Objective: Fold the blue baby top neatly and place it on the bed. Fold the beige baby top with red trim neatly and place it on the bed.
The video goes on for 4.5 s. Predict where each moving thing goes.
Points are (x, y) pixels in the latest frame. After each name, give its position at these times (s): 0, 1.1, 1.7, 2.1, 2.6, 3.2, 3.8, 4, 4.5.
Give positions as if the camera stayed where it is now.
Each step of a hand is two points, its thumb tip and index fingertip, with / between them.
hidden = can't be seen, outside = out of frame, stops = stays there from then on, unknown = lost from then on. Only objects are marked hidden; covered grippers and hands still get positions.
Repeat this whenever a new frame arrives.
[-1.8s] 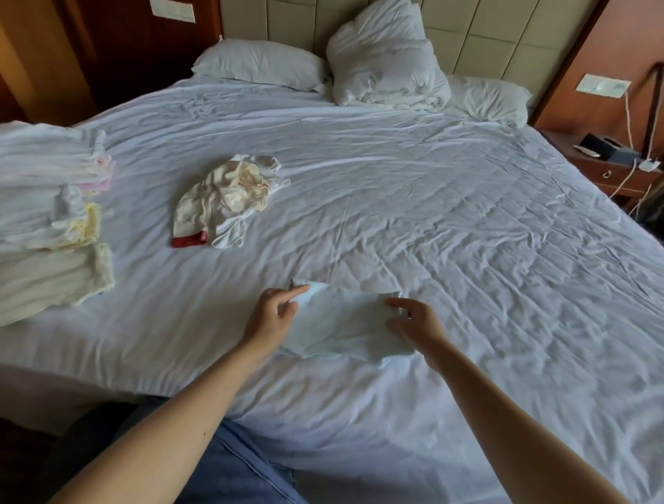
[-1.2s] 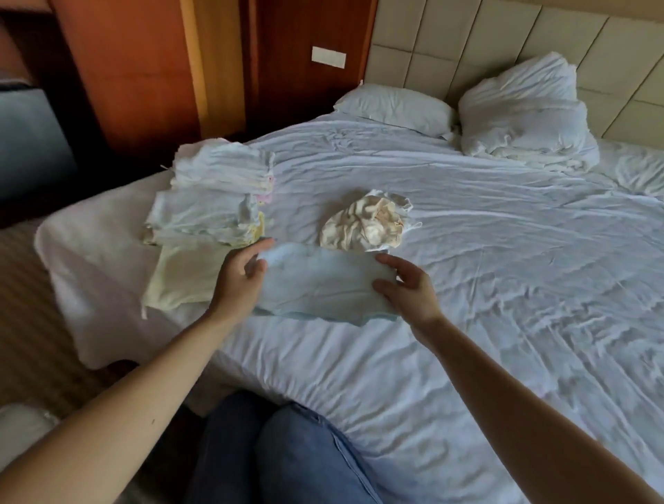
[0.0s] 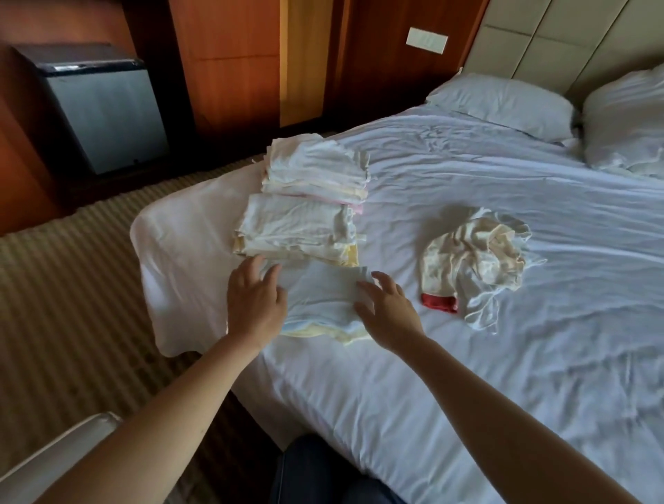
light blue baby top: (317, 297) (299, 295) stops
beige baby top with red trim: (472, 260) (473, 260) (474, 260) (495, 264) (572, 362) (631, 434) (627, 417) (639, 436) outside
left hand: (278, 286)/(275, 271) (420, 323)/(426, 295) (411, 326)/(430, 297) (459, 325)/(462, 290) (659, 473)/(652, 464) (596, 467)/(628, 450) (591, 423)/(580, 421) (658, 417)/(641, 404) outside
right hand: (357, 300)/(358, 277) (451, 301)/(442, 300) (452, 311)/(442, 291) (494, 309)/(480, 314) outside outside outside outside outside

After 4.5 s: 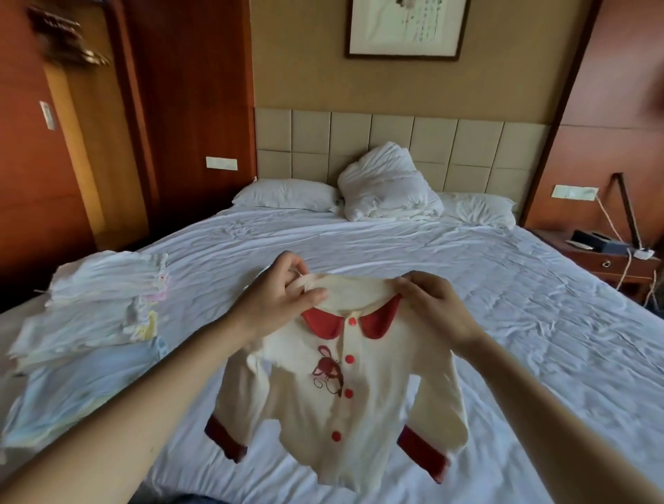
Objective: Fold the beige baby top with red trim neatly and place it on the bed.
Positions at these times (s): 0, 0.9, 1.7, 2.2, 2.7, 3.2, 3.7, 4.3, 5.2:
beige baby top with red trim: (345, 374) (341, 376) (344, 375) (343, 403) (353, 357) (362, 442) (357, 420) (355, 409) (356, 403)
left hand: (325, 289)/(307, 276) (311, 303)/(291, 304) (303, 311)/(298, 318) (320, 305)/(296, 315) (304, 292)/(296, 304) (328, 344)/(313, 355) (329, 347)/(318, 350) (329, 358)/(325, 347) (306, 454)/(314, 439)
right hand: (394, 278)/(394, 298) (394, 283)/(391, 305) (387, 303)/(390, 320) (397, 314)/(418, 332) (409, 300)/(406, 308) (413, 352)/(411, 356) (386, 347)/(390, 353) (389, 361)/(387, 346) (404, 444)/(401, 428)

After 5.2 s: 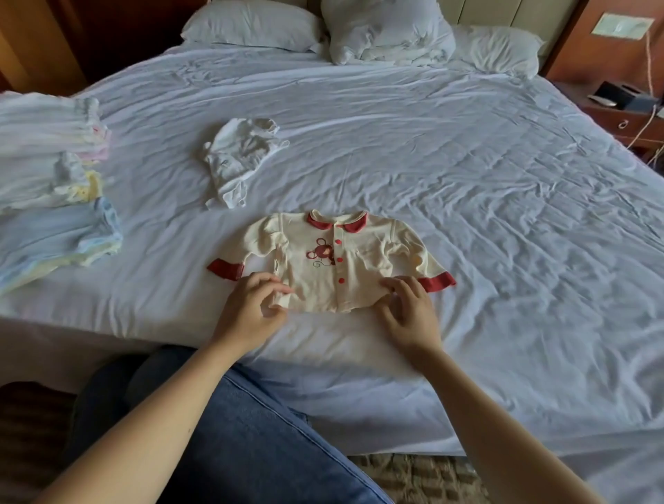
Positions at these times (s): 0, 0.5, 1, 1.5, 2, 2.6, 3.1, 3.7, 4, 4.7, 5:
beige baby top with red trim: (334, 263) (332, 261) (332, 268) (334, 268) (329, 265) (324, 267) (341, 271) (330, 273) (329, 275) stops
left hand: (281, 310)/(290, 296) (276, 286)/(274, 282) (264, 296)/(271, 300) (366, 271)/(375, 260) (414, 261)/(408, 243) (404, 262)/(401, 235) (352, 200)/(374, 211) (306, 233)/(314, 205) (302, 236)/(314, 211) (321, 250)/(320, 224) (253, 234)/(261, 226)
right hand: (383, 299)/(381, 285) (380, 296)/(386, 282) (391, 315)/(381, 303) (419, 283)/(427, 268) (477, 265)/(468, 265) (458, 263)/(463, 264) (370, 205)/(371, 209) (357, 247)/(352, 228) (351, 252)/(350, 230) (341, 242)/(342, 223) (323, 243)/(313, 224)

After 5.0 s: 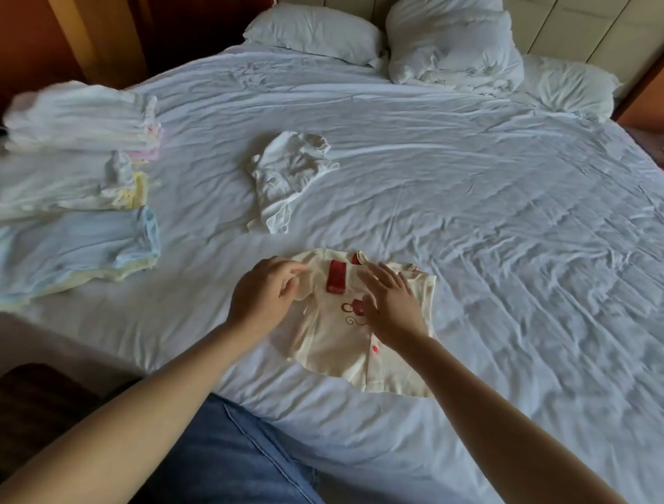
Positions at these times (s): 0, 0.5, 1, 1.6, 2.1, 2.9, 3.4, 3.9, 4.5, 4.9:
beige baby top with red trim: (358, 324) (372, 316) (359, 327) (374, 324) (372, 328) (372, 326) (383, 277) (384, 306) (383, 311) (383, 311)
left hand: (295, 276)/(304, 267) (260, 299)/(246, 297) (280, 250)/(289, 256) (364, 279)/(361, 255) (370, 274)/(372, 257) (355, 274)/(347, 261) (356, 228)/(352, 219) (337, 297)/(343, 294) (361, 339)/(341, 320) (341, 332)/(340, 329)
right hand: (367, 295)/(359, 270) (283, 310)/(276, 293) (300, 260)/(294, 253) (416, 273)/(419, 258) (397, 284)/(395, 263) (397, 291)/(419, 279) (417, 243)/(428, 234) (440, 297)/(429, 299) (416, 350)/(421, 331) (425, 340)/(415, 337)

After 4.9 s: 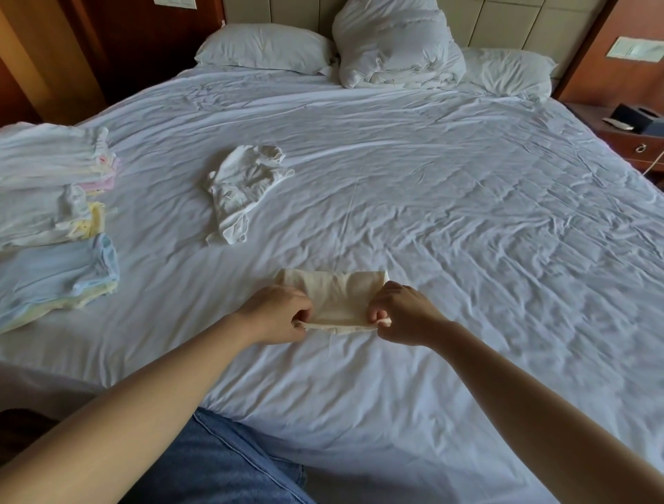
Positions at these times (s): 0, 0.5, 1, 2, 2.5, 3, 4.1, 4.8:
beige baby top with red trim: (336, 300) (337, 300) (335, 295) (332, 301) (331, 299) (333, 296) outside (18, 265)
left hand: (299, 325)/(298, 323) (299, 270)/(281, 269) (279, 261)/(272, 268) (320, 311)/(315, 272) (296, 298)/(289, 282) (297, 293)/(290, 275) outside outside
right hand: (380, 321)/(371, 320) (378, 270)/(389, 276) (386, 265)/(385, 277) (352, 294)/(361, 267) (371, 293)/(374, 271) (378, 298)/(363, 273) (65, 240)/(51, 213) (54, 243)/(38, 220)

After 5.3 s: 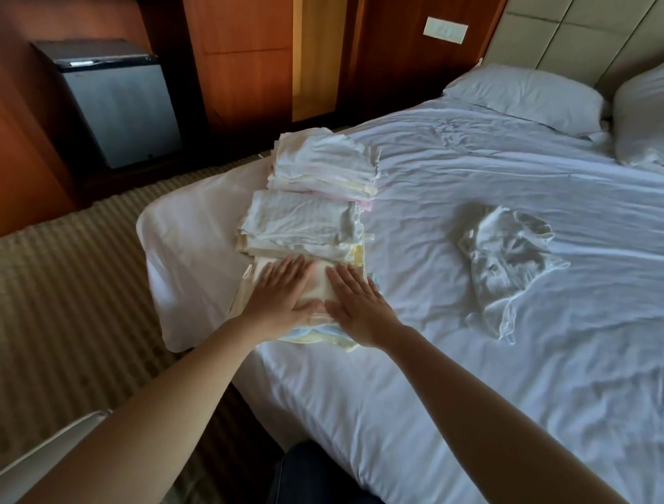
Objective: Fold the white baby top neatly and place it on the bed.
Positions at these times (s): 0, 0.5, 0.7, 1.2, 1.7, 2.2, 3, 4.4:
white baby top: (508, 263) (508, 263) (508, 263) (516, 286) (584, 315) (612, 428) (522, 441) outside
left hand: (320, 302)/(310, 256) (426, 321)/(429, 284) (462, 342)/(460, 304) (533, 347)/(527, 325) outside outside outside outside
right hand: (328, 300)/(332, 267) (464, 323)/(466, 287) (491, 332)/(483, 311) (601, 318)/(586, 330) outside outside outside outside

